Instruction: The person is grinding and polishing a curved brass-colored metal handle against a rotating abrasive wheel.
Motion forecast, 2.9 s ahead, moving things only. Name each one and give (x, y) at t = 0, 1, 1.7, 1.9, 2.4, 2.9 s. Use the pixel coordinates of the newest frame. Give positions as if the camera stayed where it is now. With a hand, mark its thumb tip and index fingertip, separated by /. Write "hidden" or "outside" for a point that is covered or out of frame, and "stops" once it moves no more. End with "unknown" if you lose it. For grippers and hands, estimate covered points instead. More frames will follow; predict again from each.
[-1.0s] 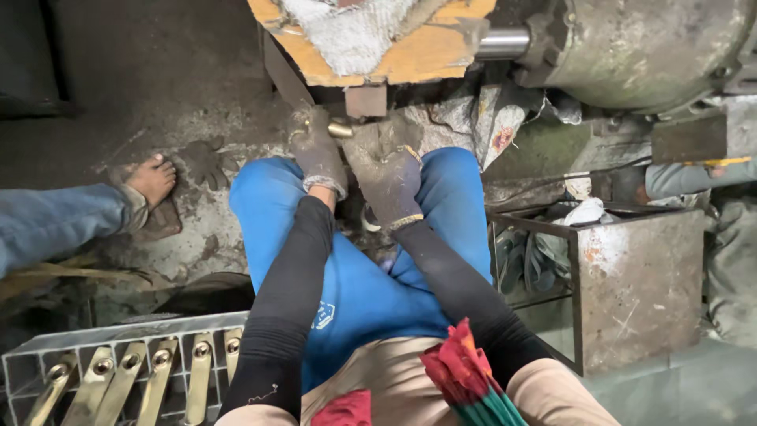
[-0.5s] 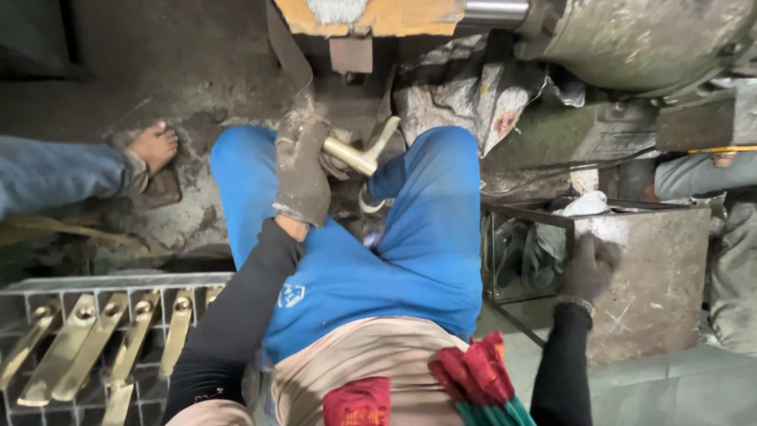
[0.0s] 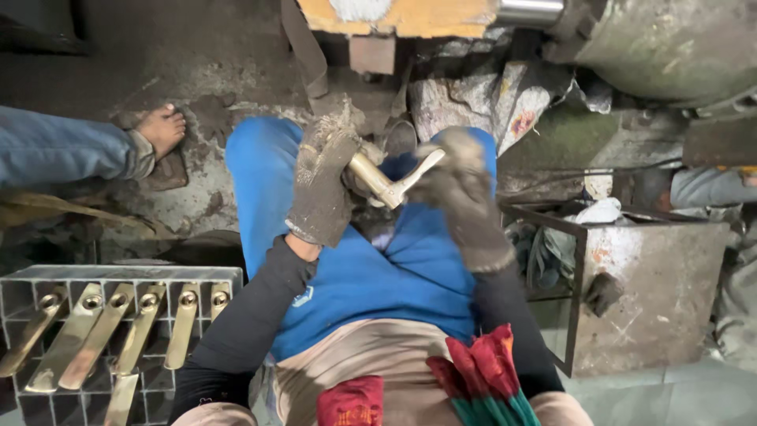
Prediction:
curved brass handle: (390, 189) (370, 114) (370, 111) (365, 102) (395, 247) (391, 241)
left hand: (348, 137)/(350, 123) (358, 101)/(355, 105) (361, 97)/(356, 98) (355, 87)/(351, 94) (340, 194)/(351, 168) (336, 205)/(341, 171)
right hand: (456, 181)/(452, 158) (387, 109)/(384, 100) (378, 107)/(380, 110) (379, 102)/(382, 98) (442, 214)/(449, 192) (432, 213)/(446, 174)

